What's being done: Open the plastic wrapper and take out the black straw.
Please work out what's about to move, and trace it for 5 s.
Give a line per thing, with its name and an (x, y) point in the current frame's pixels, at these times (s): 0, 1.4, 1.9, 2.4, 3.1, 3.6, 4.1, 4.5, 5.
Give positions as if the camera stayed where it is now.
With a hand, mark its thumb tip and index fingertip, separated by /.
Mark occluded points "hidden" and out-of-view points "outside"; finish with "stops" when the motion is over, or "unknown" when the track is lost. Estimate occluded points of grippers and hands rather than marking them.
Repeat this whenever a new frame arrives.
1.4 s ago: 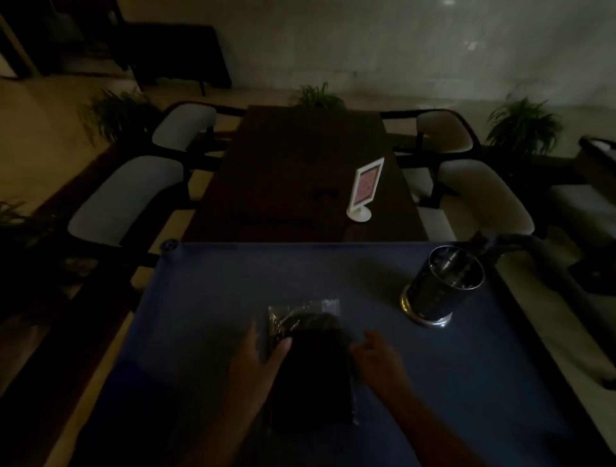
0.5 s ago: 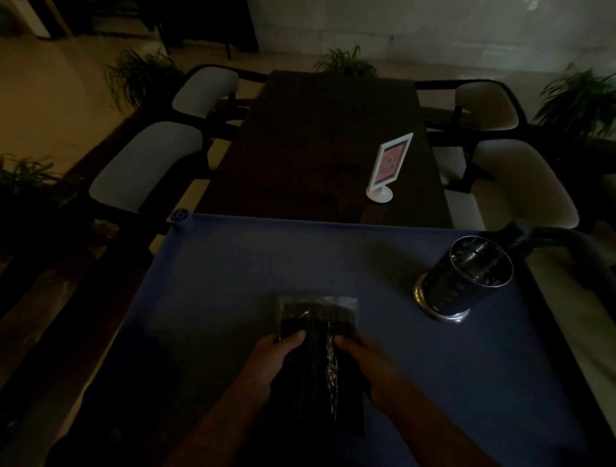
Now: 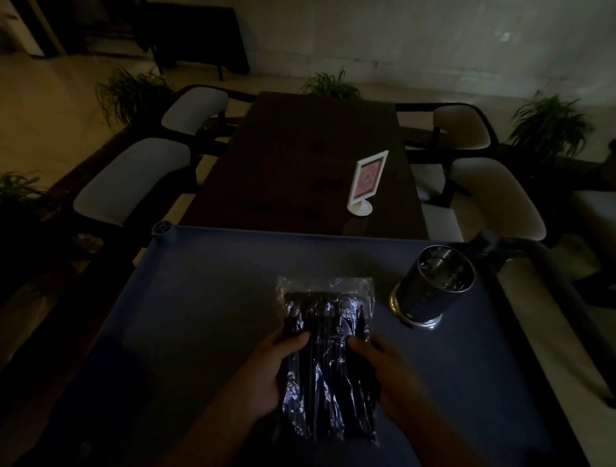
clear plastic wrapper: (327, 358) (324, 414) (325, 416) (337, 407) (338, 379) (343, 381) (343, 381) (347, 381) (348, 385)
bundle of black straws: (327, 366) hidden (325, 416) (336, 410) (333, 388) (342, 394) (341, 396) (345, 398) (347, 399)
right hand: (348, 343)/(342, 340) (271, 324)/(290, 280) (285, 307)/(296, 288) (291, 310)/(297, 306) (314, 287)/(323, 287) (325, 271)/(334, 271) (330, 266)/(338, 266) (334, 262)/(339, 262) (339, 262)/(343, 260)

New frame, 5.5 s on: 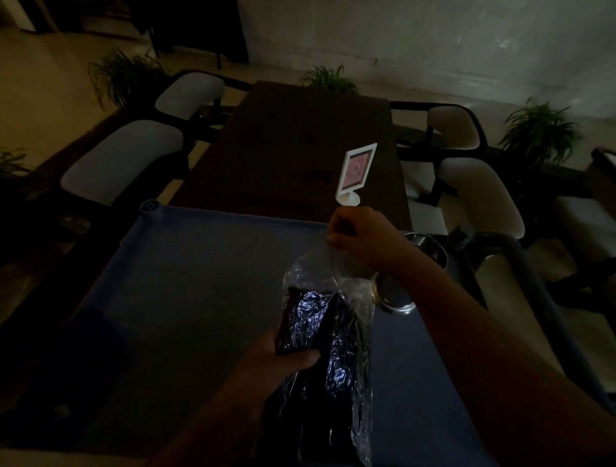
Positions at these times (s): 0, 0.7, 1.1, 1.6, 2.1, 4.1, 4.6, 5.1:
clear plastic wrapper: (322, 356) (327, 352) (340, 342) (340, 337) (339, 327) hidden (337, 287) (381, 298)
bundle of black straws: (318, 377) (322, 380) (330, 379) (333, 374) (333, 365) hidden (319, 299) (374, 304)
left hand: (320, 363)/(313, 337) (320, 370)/(312, 341) (328, 385)/(324, 347) (330, 385)/(326, 347) (329, 379)/(328, 347) unknown
right hand: (327, 238)/(330, 235) (330, 235)/(331, 232) (328, 228)/(328, 227) (342, 207)/(344, 217) (368, 241)/(369, 244) unknown

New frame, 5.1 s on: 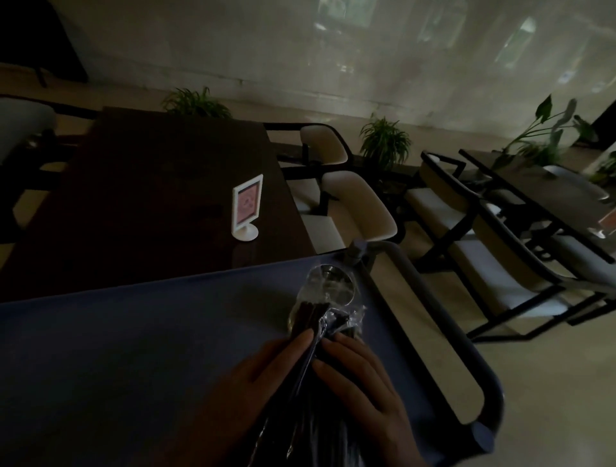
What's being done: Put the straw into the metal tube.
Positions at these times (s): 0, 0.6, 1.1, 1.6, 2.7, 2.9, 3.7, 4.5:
clear plastic wrapper: (313, 371) (353, 319) (345, 282) (339, 251) (328, 262) (323, 270) (336, 256) (342, 241)
bundle of black straws: (310, 390) (355, 331) (347, 289) (340, 254) (328, 268) (324, 275) stops
left hand: (298, 377)/(314, 334) (344, 310)/(347, 279) unknown
right hand: (325, 391)/(313, 358) (363, 308)/(351, 288) unknown

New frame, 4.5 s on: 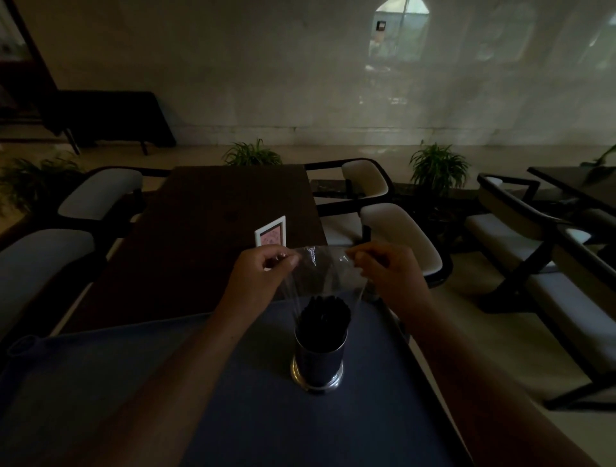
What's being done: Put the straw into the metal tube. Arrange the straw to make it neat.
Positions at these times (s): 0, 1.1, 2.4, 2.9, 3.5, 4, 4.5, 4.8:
clear plastic wrapper: (323, 287) (324, 273) (162, 319) (164, 409) (178, 458) (191, 453) (191, 466) (196, 398)
left hand: (293, 258)/(297, 257) (287, 203)/(291, 210) (115, 269)/(128, 264) outside outside outside/(186, 448) (200, 455)/(200, 425) (256, 375)/(258, 371)
right hand: (357, 255)/(347, 254) (375, 196)/(369, 199) (229, 264)/(218, 261) (221, 464)/(219, 459) outside outside/(210, 440) (235, 455)/(234, 424) (311, 383)/(306, 376)

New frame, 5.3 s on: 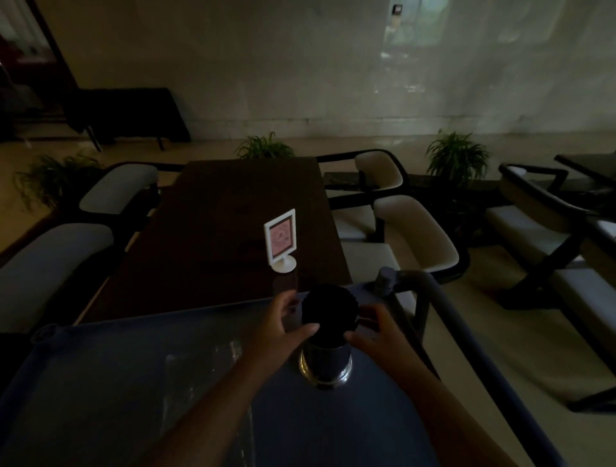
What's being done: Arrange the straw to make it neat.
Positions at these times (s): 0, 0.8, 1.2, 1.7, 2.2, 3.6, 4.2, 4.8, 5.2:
bundle of black straws: (329, 314) (325, 323) (324, 324) stops
small handful of black straws: hidden hidden hidden (305, 315) (302, 289) (290, 305) (328, 308) (364, 305) (365, 298)
left hand: (318, 325)/(299, 290) (321, 332)/(309, 311) (329, 328)/(315, 301) (323, 320)/(315, 303) (321, 289)/(324, 281) (238, 280)/(249, 277) (250, 296)/(257, 293) (309, 356)/(287, 321) (332, 372)/(313, 325)
right hand: (344, 336)/(356, 313) (329, 358)/(337, 311) (317, 365)/(330, 306) (318, 365)/(332, 307) (315, 363)/(333, 305) (337, 276)/(324, 271) (390, 269)/(384, 274) (390, 275)/(383, 277) (372, 267)/(371, 266)

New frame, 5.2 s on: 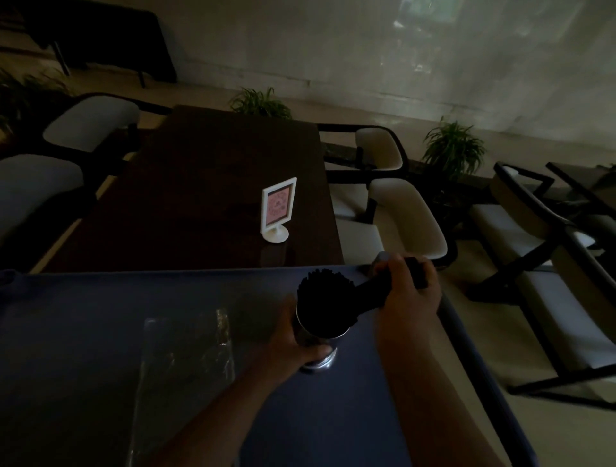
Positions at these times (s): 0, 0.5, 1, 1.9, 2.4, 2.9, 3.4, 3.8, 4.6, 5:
bundle of black straws: (325, 301) (325, 301) (315, 300) (313, 303) (315, 305) (316, 305) (325, 306) (325, 306) (321, 307) (327, 308)
small handful of black straws: (380, 287) (344, 282) hidden hidden hidden hidden hidden hidden hidden hidden
left hand: (326, 355)/(311, 305) (322, 350)/(317, 305) (331, 352)/(319, 305) (331, 357)/(310, 301) (324, 359)/(307, 307) (326, 360)/(308, 311) (329, 358)/(313, 309) (294, 327)/(296, 305) (315, 308)/(317, 284) (323, 290)/(319, 274)
right hand: (392, 255)/(391, 254) (325, 273)/(328, 263) (315, 292)/(323, 272) (329, 285)/(327, 271) (333, 289)/(333, 268) (330, 299)/(332, 267) (313, 349)/(343, 298) (307, 355)/(337, 299) stops

